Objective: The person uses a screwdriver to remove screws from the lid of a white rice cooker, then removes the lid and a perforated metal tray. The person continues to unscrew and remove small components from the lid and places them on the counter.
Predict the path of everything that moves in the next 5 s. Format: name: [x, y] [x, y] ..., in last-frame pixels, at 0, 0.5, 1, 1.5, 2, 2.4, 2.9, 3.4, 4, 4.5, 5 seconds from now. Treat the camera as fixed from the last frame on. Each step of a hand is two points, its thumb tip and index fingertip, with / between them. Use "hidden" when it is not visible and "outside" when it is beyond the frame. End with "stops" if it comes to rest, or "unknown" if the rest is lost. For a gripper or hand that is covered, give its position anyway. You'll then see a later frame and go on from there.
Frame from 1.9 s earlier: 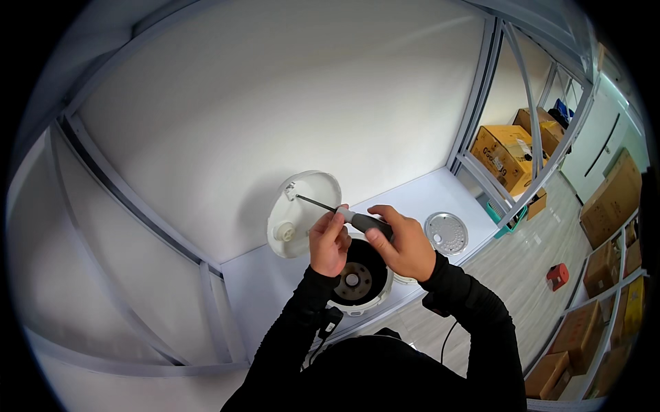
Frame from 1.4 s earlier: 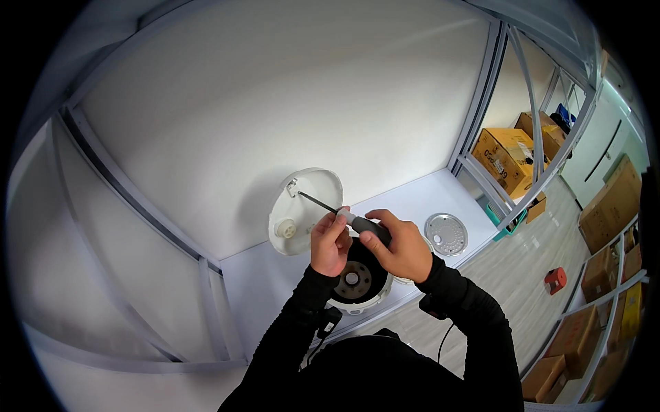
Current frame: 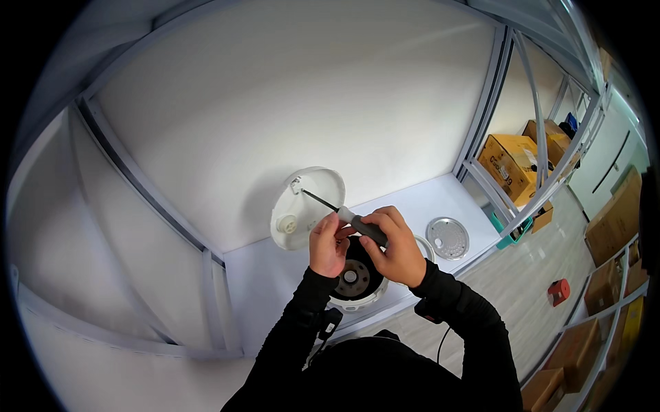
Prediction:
gray-handled screwdriver: [353, 219] [386, 244] [408, 244] [373, 235] [348, 227] [347, 229] [342, 225] [343, 222] [347, 224] [343, 226] [344, 220]
left hand: [331, 215]/[341, 212] [309, 218]/[330, 217] [340, 249]/[343, 241] [342, 240]/[356, 239] [332, 224]/[339, 232] [333, 224]/[337, 233] [327, 220]/[334, 231] [325, 212]/[338, 219] [328, 213]/[343, 214] [328, 210]/[343, 214] [332, 212]/[333, 230]
right hand: [364, 241]/[366, 221] [403, 262]/[403, 245] [425, 259]/[427, 245] [390, 255]/[393, 239] unknown

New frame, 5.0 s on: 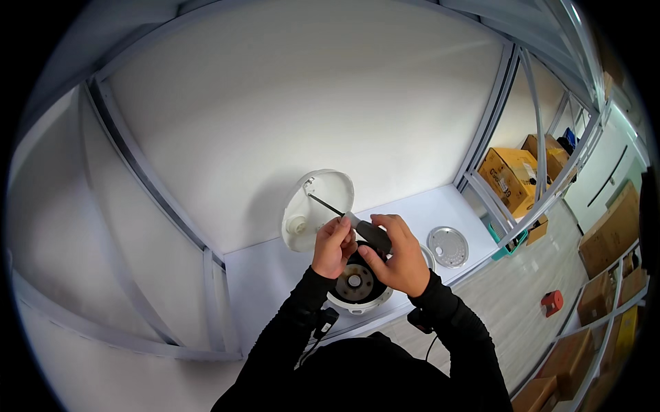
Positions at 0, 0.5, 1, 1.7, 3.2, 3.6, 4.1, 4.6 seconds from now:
gray-handled screwdriver: [357, 224] [357, 226] [358, 228] [355, 236] [463, 238] [475, 234] [464, 242] [457, 239]
left hand: [344, 215]/[343, 234] [340, 218]/[349, 225] [341, 220]/[354, 219] [344, 223]/[348, 229] [398, 248]/[402, 247] [411, 259]/[409, 258] [399, 271]/[402, 268] [400, 269]/[402, 265]
right hand: [369, 248]/[373, 221] [364, 249]/[373, 221] [366, 250]/[373, 231] [362, 261]/[368, 237] [471, 253]/[474, 241] [483, 243]/[484, 233] [472, 249]/[472, 239] [466, 245]/[465, 235]

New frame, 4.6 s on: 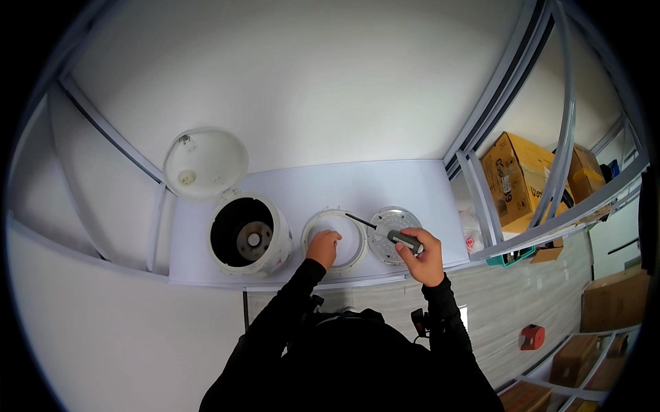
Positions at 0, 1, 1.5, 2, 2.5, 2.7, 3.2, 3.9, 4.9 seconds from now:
gray-handled screwdriver: [390, 234] [389, 209] [311, 232] [254, 247] [276, 224] [283, 215] [247, 239] [205, 232] [206, 234]
white rice cooker body: [249, 236] [249, 236] [249, 236] [249, 236] [249, 224] [244, 217] [240, 224] stops
white hinged rice cooker lid: [206, 163] [206, 163] [206, 163] [206, 163] [193, 169] [179, 178] [168, 201] [163, 228] [164, 223]
white steam valve body: [187, 177] [187, 177] [187, 177] [187, 177] [187, 177] [188, 186] [193, 209] [200, 240] hidden
left hand: [334, 242]/[338, 239] [328, 240]/[327, 229] [240, 215]/[238, 211] [206, 188]/[191, 164] [201, 193]/[193, 176] [197, 206]/[185, 188] [196, 228]/[179, 213] [177, 253]/[177, 235] [179, 243]/[183, 233]
right hand: [398, 246]/[403, 232] [393, 235]/[391, 217] [297, 252]/[304, 246] [249, 261]/[261, 257] [273, 237]/[281, 226] [282, 224]/[288, 212] [230, 242]/[239, 237] [192, 248]/[192, 232] [191, 247]/[189, 234]

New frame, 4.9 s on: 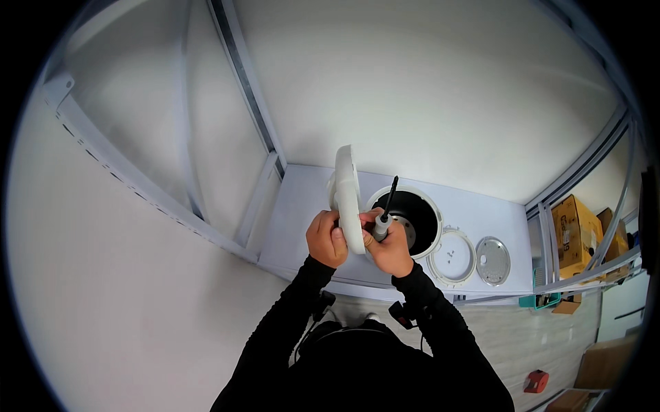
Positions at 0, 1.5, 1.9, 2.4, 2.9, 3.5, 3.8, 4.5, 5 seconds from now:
gray-handled screwdriver: [383, 224] [387, 225] [387, 226] [394, 226] [409, 222] [432, 252] [438, 274] [407, 349] [462, 351]
white steam valve body: hidden hidden hidden hidden [376, 220] [393, 261] [400, 285] [380, 357] [428, 349]
white steam valve cap: hidden hidden hidden [336, 221] [327, 226] [368, 279] [377, 297] [355, 355] [401, 357]
left hand: [341, 225]/[340, 215] [338, 218]/[341, 217] [339, 222]/[344, 210] [323, 218]/[334, 212] [318, 229]/[317, 213] [381, 277]/[376, 258] [401, 297]/[393, 271] [371, 357]/[380, 339] [424, 354]/[428, 335]
right hand: [356, 233]/[356, 218] [360, 236]/[362, 217] [361, 235]/[363, 218] [367, 232]/[370, 215] [380, 230]/[382, 216] [398, 273]/[399, 252] [400, 300]/[405, 280] [372, 365]/[379, 345] [430, 354]/[439, 340]

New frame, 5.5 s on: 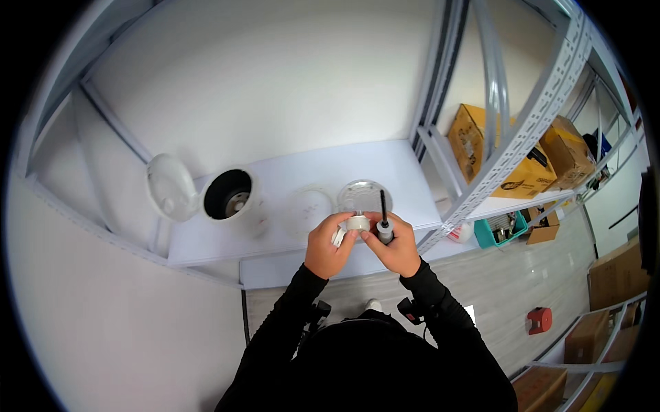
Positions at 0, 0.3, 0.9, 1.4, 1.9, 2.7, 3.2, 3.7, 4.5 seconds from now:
gray-handled screwdriver: [385, 228] [424, 208] [429, 211] [412, 213] [414, 212] [420, 211] [421, 207] [380, 208] [229, 207]
white steam valve body: [357, 222] [406, 208] stops
white steam valve cap: [339, 236] [386, 219] [393, 213] hidden hidden hidden hidden hidden [348, 216]
left hand: [354, 231]/[350, 215] [399, 220]/[395, 209] [404, 213]/[400, 211] [400, 227]/[399, 221] [403, 225]/[397, 219] [395, 234]/[392, 214] [400, 222]/[395, 205] [369, 204]/[360, 191] [177, 222]/[171, 217]
right hand: [364, 235]/[365, 219] [406, 218]/[410, 207] [419, 225]/[424, 218] [412, 223]/[415, 217] [413, 219]/[413, 212] [416, 220]/[417, 212] [416, 216]/[420, 210] [384, 223]/[376, 203] [225, 219]/[226, 212]

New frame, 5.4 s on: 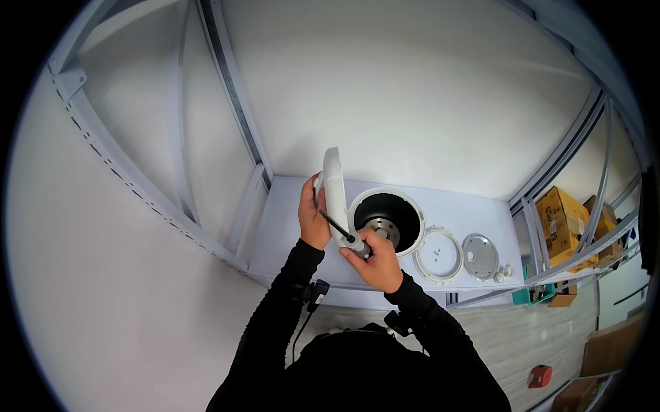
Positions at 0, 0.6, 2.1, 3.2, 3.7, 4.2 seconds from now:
white plastic lid handle: [319, 187] [324, 186] [319, 185] [323, 231] [331, 235] [336, 238]
left hand: [319, 189]/[321, 174] [320, 197]/[330, 197] [321, 183]/[320, 178] [324, 247]/[316, 227] [331, 246]/[329, 226] [343, 244]/[340, 230]

